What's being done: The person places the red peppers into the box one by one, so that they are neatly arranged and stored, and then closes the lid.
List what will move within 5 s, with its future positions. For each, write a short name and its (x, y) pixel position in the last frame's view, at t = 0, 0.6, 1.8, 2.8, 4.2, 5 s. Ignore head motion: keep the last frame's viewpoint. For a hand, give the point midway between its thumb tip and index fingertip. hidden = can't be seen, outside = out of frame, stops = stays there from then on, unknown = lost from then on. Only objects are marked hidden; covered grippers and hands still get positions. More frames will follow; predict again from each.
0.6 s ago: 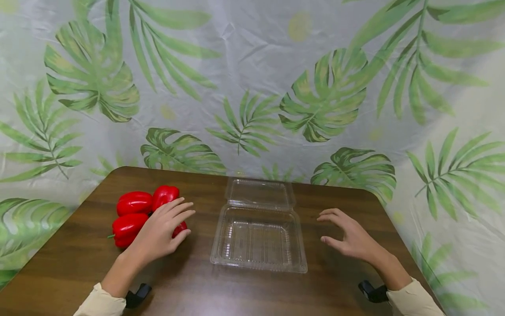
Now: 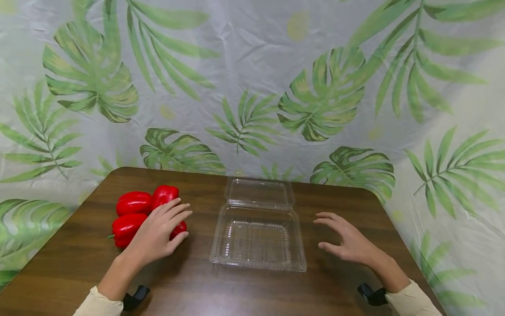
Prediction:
left hand: (194, 222) (184, 225) (174, 219) (175, 220) (182, 229) (180, 230)
right hand: (318, 231) (301, 236) stops

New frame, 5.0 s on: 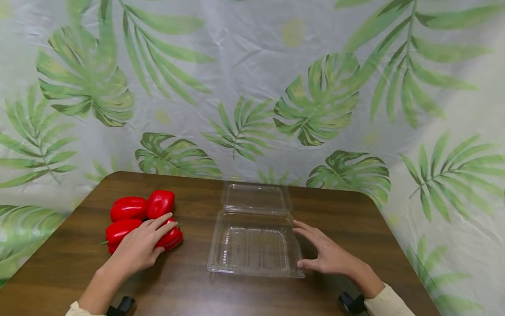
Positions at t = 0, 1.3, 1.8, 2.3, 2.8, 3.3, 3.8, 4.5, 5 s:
red bell pepper: (168, 236) (168, 226) (174, 216) (188, 205) (206, 205) (226, 206) (243, 215) (252, 224) (255, 231)
left hand: (175, 236) (178, 226) (181, 214) (197, 201) (215, 203) (236, 204) (253, 214) (261, 222) (265, 230)

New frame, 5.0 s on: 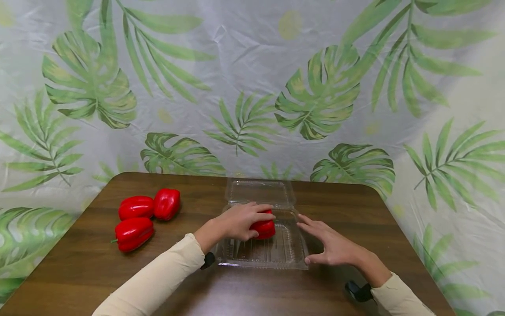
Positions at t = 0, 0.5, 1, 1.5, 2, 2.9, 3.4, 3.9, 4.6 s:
red bell pepper: (260, 226) (269, 229) (270, 227) stops
left hand: (270, 225) (277, 229) (278, 230) (280, 231) (279, 229) (251, 204) (201, 194) (164, 203) (151, 220)

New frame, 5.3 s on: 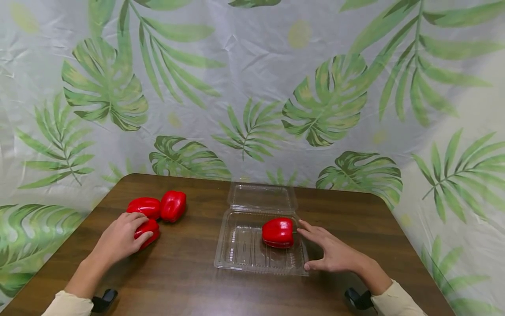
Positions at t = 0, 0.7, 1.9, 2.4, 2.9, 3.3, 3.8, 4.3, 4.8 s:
red bell pepper: (142, 234) (145, 240) (145, 243) (146, 243) (146, 242) (145, 242) (145, 241) (149, 241) (158, 236)
left hand: (155, 226) (157, 238) (154, 236) (158, 234) (158, 238) (156, 238) (156, 239) (158, 239) (166, 232)

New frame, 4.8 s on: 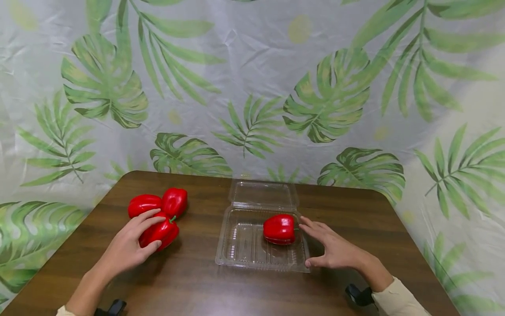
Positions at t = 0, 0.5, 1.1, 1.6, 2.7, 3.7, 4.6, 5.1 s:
red bell pepper: (159, 233) (176, 226) (204, 225) (223, 222) (254, 234) (270, 247) (274, 249) (274, 250)
left hand: (167, 229) (184, 223) (212, 224) (230, 221) (262, 234) (275, 246) (278, 246) (278, 250)

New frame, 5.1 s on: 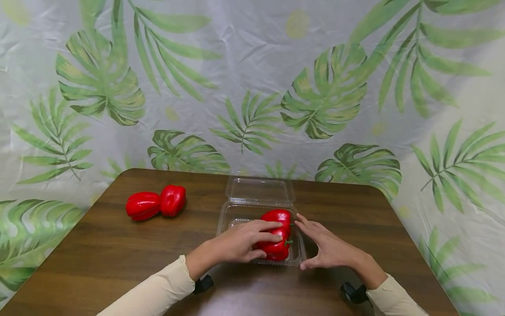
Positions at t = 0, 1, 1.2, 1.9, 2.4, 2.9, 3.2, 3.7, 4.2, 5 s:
left hand: (276, 245) (277, 246) (277, 246) (274, 243) (263, 231) (208, 194) (167, 180) (156, 187) (150, 195) (147, 198)

